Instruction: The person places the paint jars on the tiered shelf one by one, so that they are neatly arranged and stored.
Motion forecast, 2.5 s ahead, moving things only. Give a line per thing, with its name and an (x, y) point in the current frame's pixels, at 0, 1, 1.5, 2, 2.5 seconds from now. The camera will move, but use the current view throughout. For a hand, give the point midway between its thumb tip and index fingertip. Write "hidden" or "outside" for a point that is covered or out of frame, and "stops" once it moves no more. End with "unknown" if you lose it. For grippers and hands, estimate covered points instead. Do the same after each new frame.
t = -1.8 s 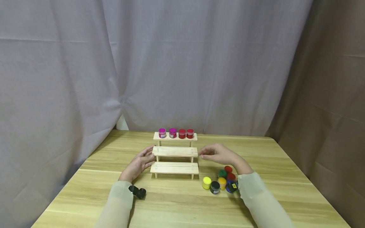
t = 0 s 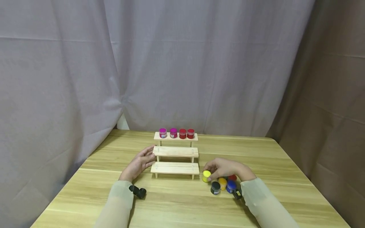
lemon yellow paint jar: (206, 176) (207, 173) (208, 167) (204, 160) (198, 157)
right hand: (212, 176) (212, 173) (214, 167) (210, 160) (203, 157)

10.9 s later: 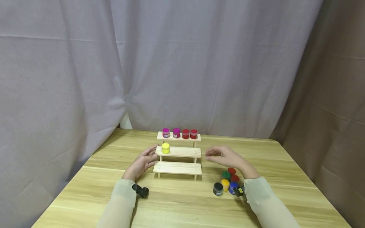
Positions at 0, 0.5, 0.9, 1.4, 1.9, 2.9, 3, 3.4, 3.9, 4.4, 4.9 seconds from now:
orange paint jar: (232, 172) (232, 172) (232, 172) (232, 172) (229, 170) (227, 168) (227, 168) (226, 167) (225, 167) (224, 166) (225, 163)
right hand: (212, 156) (224, 162) (231, 167) (232, 167) (231, 166) (231, 166) (231, 167) (230, 166) (230, 166) (229, 165) (229, 161)

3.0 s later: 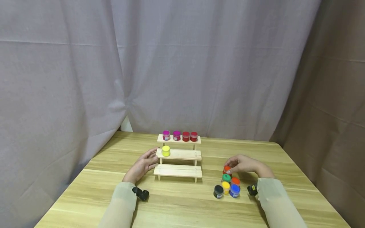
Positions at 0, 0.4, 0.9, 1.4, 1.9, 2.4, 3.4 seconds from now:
orange paint jar: (227, 170) (226, 169) (225, 169) (225, 168) (225, 166) (224, 160) (202, 148)
right hand: (231, 169) (231, 169) (230, 168) (230, 167) (230, 164) (229, 160) (207, 148)

